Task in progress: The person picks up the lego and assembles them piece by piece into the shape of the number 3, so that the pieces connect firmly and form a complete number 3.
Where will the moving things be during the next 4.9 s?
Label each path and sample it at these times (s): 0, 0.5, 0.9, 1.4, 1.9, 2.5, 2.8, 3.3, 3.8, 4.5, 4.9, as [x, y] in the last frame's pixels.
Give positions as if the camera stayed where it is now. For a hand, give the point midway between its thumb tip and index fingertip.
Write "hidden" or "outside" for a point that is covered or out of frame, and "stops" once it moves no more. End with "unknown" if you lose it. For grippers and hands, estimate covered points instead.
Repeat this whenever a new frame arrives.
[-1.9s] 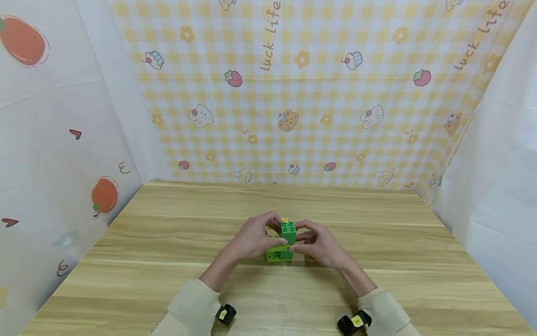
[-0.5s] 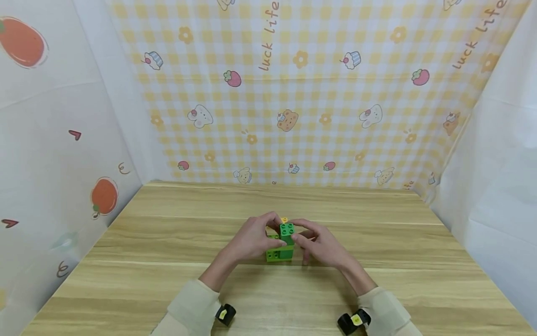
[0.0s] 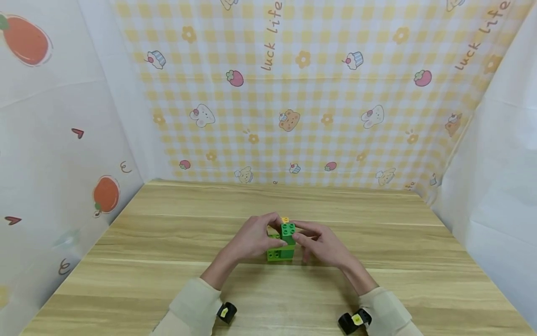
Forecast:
left hand: [282, 240] [282, 240] [282, 240] [283, 240] [280, 234] [271, 218] [269, 221] [271, 222] [271, 224] [270, 221] [267, 219]

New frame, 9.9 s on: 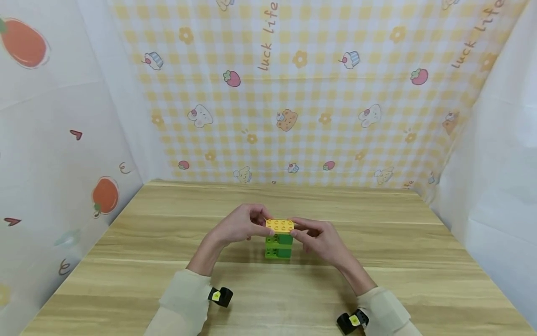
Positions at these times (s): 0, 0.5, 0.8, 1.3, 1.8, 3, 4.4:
flat yellow lego plate: [279, 225] [280, 226] [279, 225] [280, 227] [280, 222] [279, 211] [278, 214]
left hand: [270, 230] [265, 239] [263, 244] [263, 244] [264, 242] [264, 234] [264, 235]
right hand: [288, 228] [287, 230] [288, 229] [286, 241] [286, 239] [287, 231] [286, 234]

